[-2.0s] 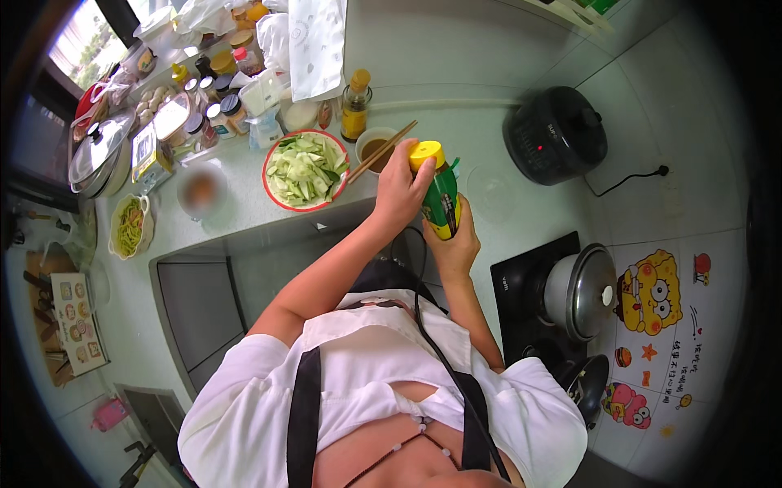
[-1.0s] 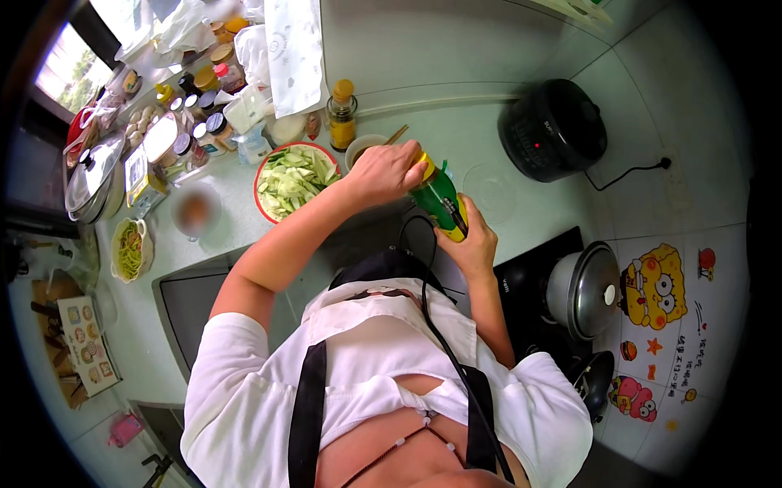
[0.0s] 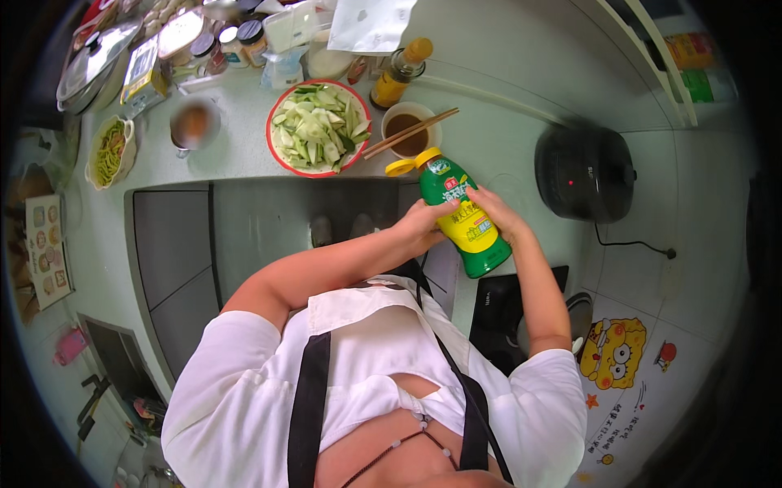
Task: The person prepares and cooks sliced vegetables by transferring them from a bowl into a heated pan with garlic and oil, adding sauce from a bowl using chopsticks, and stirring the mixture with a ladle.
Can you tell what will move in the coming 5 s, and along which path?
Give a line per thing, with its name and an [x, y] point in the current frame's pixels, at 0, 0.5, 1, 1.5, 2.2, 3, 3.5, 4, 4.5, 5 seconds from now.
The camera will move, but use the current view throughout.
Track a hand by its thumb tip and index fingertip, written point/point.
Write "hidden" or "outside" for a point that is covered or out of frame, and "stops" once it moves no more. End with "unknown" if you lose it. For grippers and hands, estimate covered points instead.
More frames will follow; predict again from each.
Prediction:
green sauce bottle with yellow cap: [461, 212] [476, 197] [480, 188] [481, 186] [484, 193] [509, 193] [714, 199] hidden hidden hidden
left hand: [458, 202]/[459, 197] [477, 192]/[476, 189] [477, 183]/[479, 184] unknown
right hand: [468, 188]/[458, 192] [476, 178]/[478, 186] [475, 169]/[481, 181] [475, 168]/[485, 179] [484, 180]/[486, 182] [490, 211]/[520, 177] [695, 192]/[705, 198] unknown

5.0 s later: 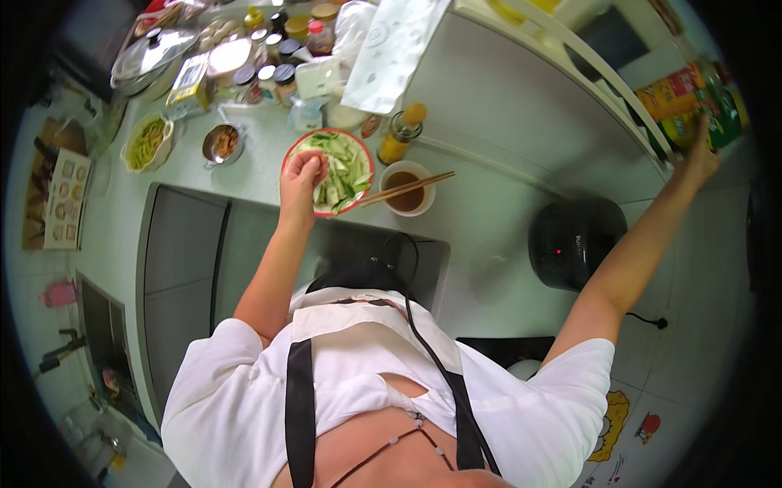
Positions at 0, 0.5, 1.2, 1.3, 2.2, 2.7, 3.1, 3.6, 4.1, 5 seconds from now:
green sauce bottle with yellow cap: [715, 120] [698, 124] stops
red-rimmed bowl: [330, 172] [330, 172] [334, 171] [326, 173] [426, 469] [429, 476] [434, 478] outside outside outside
sliced green vegetables: [337, 172] [337, 172] [338, 172] [331, 174] [427, 462] [430, 471] [437, 477] outside outside outside
metal spatula: hidden hidden hidden hidden outside [493, 485] [483, 476] outside outside outside
left hand: [320, 157]/[324, 152] [283, 164]/[285, 160] [310, 149]/[317, 149] [302, 151]/[309, 150] [408, 445]/[419, 435] [422, 453]/[432, 443] [421, 457]/[434, 445] [413, 469]/[427, 457] [414, 471]/[431, 459] outside
right hand: [702, 117]/[710, 138] [576, 223]/[578, 218] [363, 206]/[363, 200] [356, 207]/[355, 200] [433, 473]/[434, 465] outside outside outside outside outside

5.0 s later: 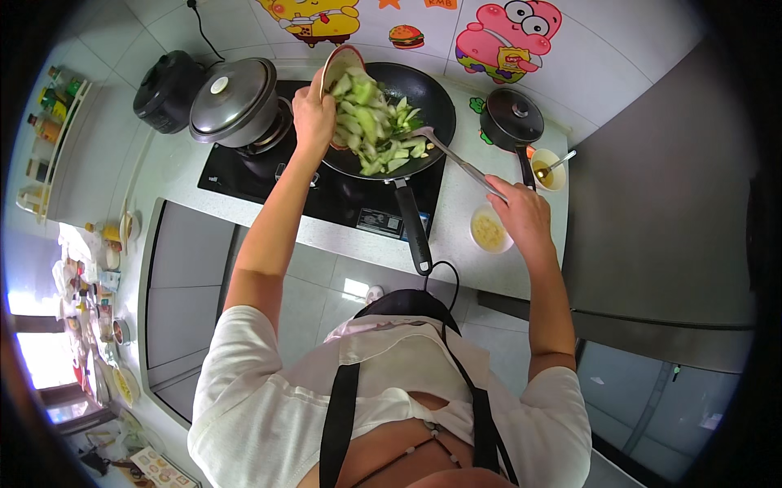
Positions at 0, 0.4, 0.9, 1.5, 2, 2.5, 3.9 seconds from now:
red-rimmed bowl: [342, 91] [358, 84] [337, 77] [317, 86] [302, 129] [337, 117] [332, 104]
sliced green vegetables: [373, 124] [402, 123] stops
metal spatula: [462, 163] [466, 155] [433, 154] [435, 146] [429, 130] stops
left hand: [327, 97]/[326, 66] [340, 87]/[346, 58] [311, 87]/[302, 61] [275, 97]/[277, 85] [269, 142]/[263, 124] [309, 124]/[301, 101] [313, 105]/[302, 88]
right hand: [494, 197]/[492, 178] [502, 196]/[501, 174] [469, 192]/[471, 172] [469, 182]/[472, 159] [437, 137]/[435, 129] [342, 97]/[329, 85] [426, 113]/[417, 111]

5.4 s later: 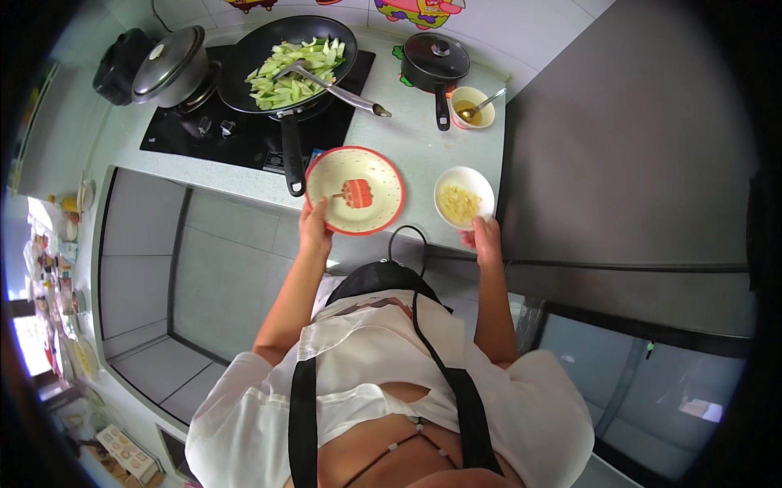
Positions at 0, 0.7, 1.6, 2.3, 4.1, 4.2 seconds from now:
red-rimmed bowl: [354, 190] [382, 164] hidden hidden [394, 143] [394, 143]
metal spatula: [330, 88] [330, 88] hidden hidden [367, 68] [366, 69]
small white bowl of garlic: [464, 198] [432, 217] [108, 265] [89, 239] [75, 229] [75, 229]
left hand: [324, 198]/[321, 189] [337, 172]/[342, 168] [157, 373]/[154, 369] [106, 344]/[105, 342] [195, 166]/[199, 161] [200, 161]/[204, 157]
right hand: [476, 217]/[466, 215] [461, 227]/[452, 221] [126, 241]/[129, 241] [102, 232]/[105, 233] [402, 90]/[406, 72] [400, 90]/[404, 74]

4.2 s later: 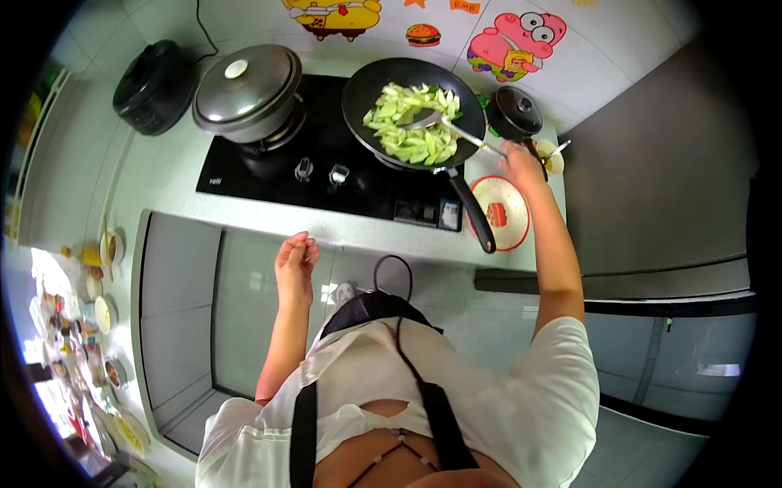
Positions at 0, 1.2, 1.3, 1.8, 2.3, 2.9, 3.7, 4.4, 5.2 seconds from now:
sliced green vegetables: [413, 123] [452, 131] [439, 128] [416, 121] [424, 131] [422, 122] [415, 125] [403, 126] [403, 133]
metal spatula: [467, 135] [509, 123] [486, 122] [464, 88] [470, 117] [459, 111] [474, 103] [433, 106] [462, 112]
left hand: [300, 240]/[303, 234] [447, 210]/[465, 213] [442, 211]/[459, 215] [407, 215]/[425, 221] [407, 214]/[425, 221] [406, 214]/[424, 222] [406, 215]/[422, 221] [413, 222]/[422, 229] [415, 221]/[424, 225]
right hand: [504, 164]/[507, 148] [542, 126]/[544, 117] [522, 132]/[527, 121] [494, 110]/[491, 100] [506, 137]/[496, 123] [494, 132]/[487, 119] [510, 119]/[506, 117] [473, 108]/[479, 110] [490, 103]/[500, 112]

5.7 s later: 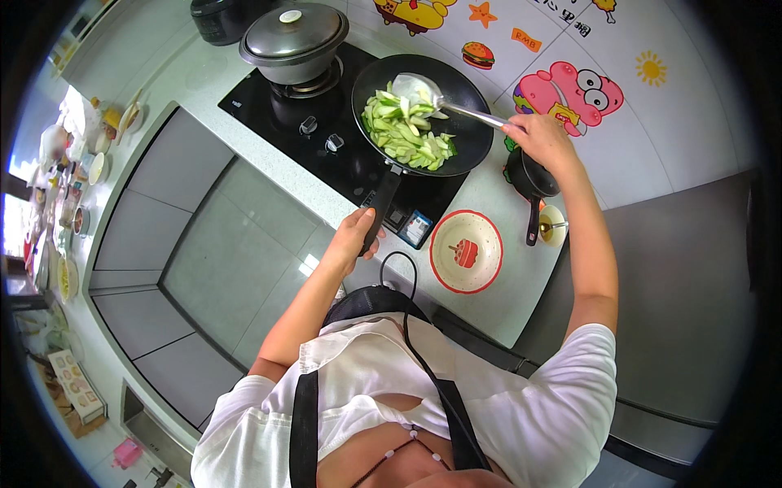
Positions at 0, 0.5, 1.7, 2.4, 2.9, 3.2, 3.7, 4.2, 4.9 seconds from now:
sliced green vegetables: [406, 129] [418, 124] [418, 132] [414, 129] [403, 123] [406, 112] [412, 121] [420, 118] [433, 128]
metal spatula: [462, 111] [491, 126] [499, 132] [504, 113] [459, 153] [473, 124] [454, 140] [479, 96] [522, 149]
right hand: [503, 130]/[510, 133] [525, 143]/[534, 148] [527, 149]/[529, 146] [537, 130]/[539, 119] [488, 164]/[484, 163] [498, 147]/[500, 132] [492, 165]/[491, 151] [515, 124]/[513, 118] [567, 170]/[557, 153]

